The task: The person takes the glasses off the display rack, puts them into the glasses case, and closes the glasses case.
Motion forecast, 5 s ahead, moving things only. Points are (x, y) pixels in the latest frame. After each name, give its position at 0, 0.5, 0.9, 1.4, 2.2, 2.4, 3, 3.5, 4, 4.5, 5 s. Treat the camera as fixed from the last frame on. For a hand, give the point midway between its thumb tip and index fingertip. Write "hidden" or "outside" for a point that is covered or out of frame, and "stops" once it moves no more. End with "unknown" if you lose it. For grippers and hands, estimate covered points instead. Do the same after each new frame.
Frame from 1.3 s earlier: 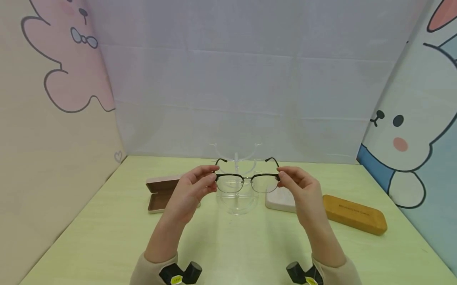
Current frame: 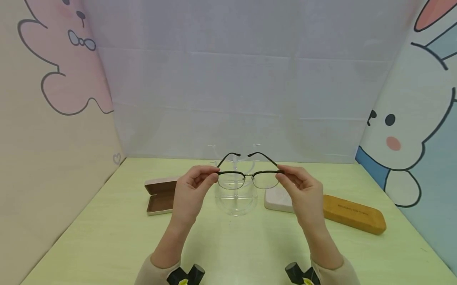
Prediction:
black half-rim glasses: hidden (249, 174) (248, 175) (248, 175) (246, 176) (240, 177) (221, 187) (202, 196) (186, 197) (178, 198) (174, 199)

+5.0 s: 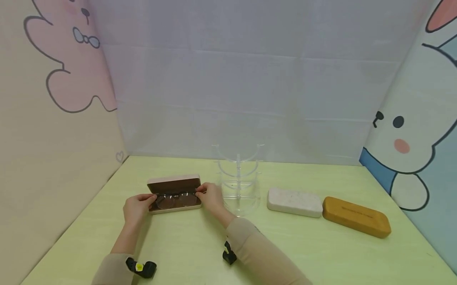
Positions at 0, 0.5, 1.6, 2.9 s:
left hand: (153, 196) (154, 198) (152, 185) (153, 198)
right hand: (195, 192) (194, 193) (195, 180) (196, 194)

